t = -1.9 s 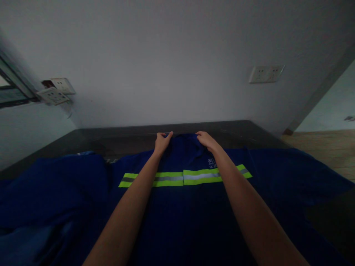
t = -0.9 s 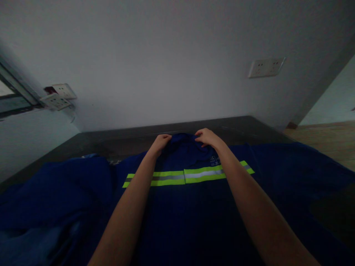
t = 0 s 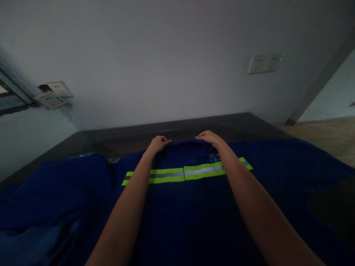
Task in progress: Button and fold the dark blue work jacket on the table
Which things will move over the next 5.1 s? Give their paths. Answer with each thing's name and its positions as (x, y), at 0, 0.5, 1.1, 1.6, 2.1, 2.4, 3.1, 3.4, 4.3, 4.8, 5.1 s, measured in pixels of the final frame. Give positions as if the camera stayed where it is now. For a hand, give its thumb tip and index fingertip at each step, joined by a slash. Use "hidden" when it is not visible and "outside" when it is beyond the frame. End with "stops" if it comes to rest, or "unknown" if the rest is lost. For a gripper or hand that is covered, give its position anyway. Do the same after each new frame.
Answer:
left hand: (171, 141)/(167, 145) (166, 147)/(162, 147) (167, 140)/(166, 141) (165, 136)/(166, 134) (166, 135)/(168, 133) (169, 136)/(169, 134) (163, 137)/(162, 135) (161, 139)/(164, 136) (165, 137)/(164, 139) (164, 138)/(164, 139) (170, 136)/(171, 133)
right hand: (195, 139)/(196, 142) (189, 132)/(188, 135) (182, 148)/(180, 142) (179, 155)/(179, 155) (174, 156)/(177, 149) (176, 155)/(176, 152) (175, 155)/(175, 152) (188, 137)/(188, 134) (197, 137)/(197, 136) (198, 136)/(197, 135) (201, 132)/(202, 133)

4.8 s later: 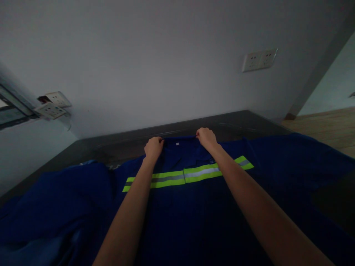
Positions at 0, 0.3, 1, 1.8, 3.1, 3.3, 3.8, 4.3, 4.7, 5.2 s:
left hand: (163, 141)/(163, 142) (168, 139)/(169, 136) (201, 141)/(195, 146) (195, 138)/(195, 145) (197, 178)/(199, 172) (182, 159)/(186, 155) (175, 161)/(183, 159) (173, 164)/(178, 161) (179, 167)/(186, 165) (184, 173)/(186, 173)
right hand: (197, 137)/(197, 136) (199, 133)/(201, 134) (203, 142)/(198, 137) (201, 148)/(197, 141) (202, 145)/(203, 143) (199, 140)/(198, 138) (195, 160)/(189, 157) (193, 154)/(195, 154) stops

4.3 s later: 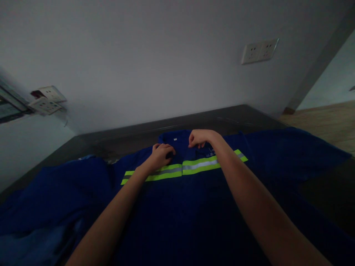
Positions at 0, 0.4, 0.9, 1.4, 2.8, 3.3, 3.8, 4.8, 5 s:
left hand: (170, 158)/(175, 156) (175, 161)/(182, 159) (180, 166)/(182, 166) (180, 166)/(182, 165) (174, 169)/(178, 162) (171, 162)/(175, 155) (170, 148)/(166, 139) (151, 146)/(150, 146) (150, 144)/(150, 147)
right hand: (189, 149)/(191, 148) (188, 146)/(192, 146) (188, 146)/(191, 146) (192, 145)/(193, 146) (182, 160)/(178, 156) (183, 172)/(179, 162) (173, 177)/(173, 161) (163, 141)/(163, 139) (165, 140)/(162, 137)

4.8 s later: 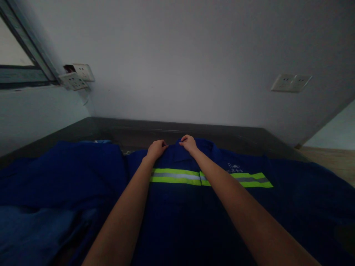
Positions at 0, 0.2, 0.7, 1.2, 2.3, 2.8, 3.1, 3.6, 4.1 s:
left hand: (168, 146)/(166, 146) (167, 143)/(165, 146) (176, 142)/(175, 140) (184, 150)/(180, 141) (186, 151)/(185, 144) (209, 145)/(209, 148) (215, 145)/(210, 147) (215, 144)/(211, 143) (183, 137)/(185, 135)
right hand: (180, 144)/(180, 142) (182, 144)/(180, 140) (189, 137)/(184, 135) (184, 139)/(183, 139) (200, 132)/(197, 131) (221, 153)/(218, 150) (217, 164)/(213, 158) (213, 167)/(209, 161) (214, 167)/(210, 160)

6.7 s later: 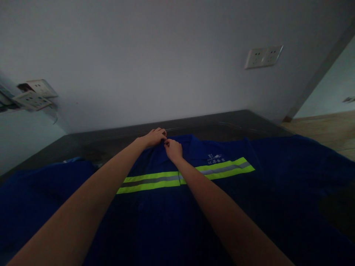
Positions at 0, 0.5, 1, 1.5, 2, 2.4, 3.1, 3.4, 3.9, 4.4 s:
left hand: (160, 140)/(166, 143) (160, 140)/(164, 143) (162, 137)/(164, 139) (160, 146)/(162, 139) (162, 152)/(162, 141) (142, 153)/(141, 152) (136, 150)/(137, 152) (146, 149)/(148, 147) (154, 149)/(156, 146) (154, 144)/(155, 142)
right hand: (166, 145)/(164, 144) (166, 145)/(164, 144) (166, 146)/(165, 142) (167, 145)/(165, 143) (169, 143)/(165, 140) (159, 148)/(159, 141) (163, 141)/(165, 137) (161, 146)/(163, 142) (163, 144)/(165, 139) (160, 150)/(159, 143)

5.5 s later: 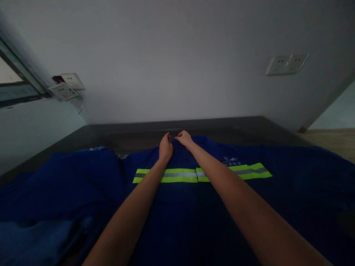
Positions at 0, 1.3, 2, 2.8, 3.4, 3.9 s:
dark blue work jacket with reflective stripes: (197, 208) (198, 207) (200, 218) (197, 218) (204, 207) (199, 208)
left hand: (168, 144)/(170, 133) (186, 148)/(180, 139) (194, 163)/(188, 151) (93, 160)/(91, 144) outside outside
right hand: (176, 138)/(177, 137) (199, 145)/(204, 138) (200, 160)/(205, 151) (200, 160)/(205, 151) (174, 169)/(172, 159) (116, 190)/(123, 175)

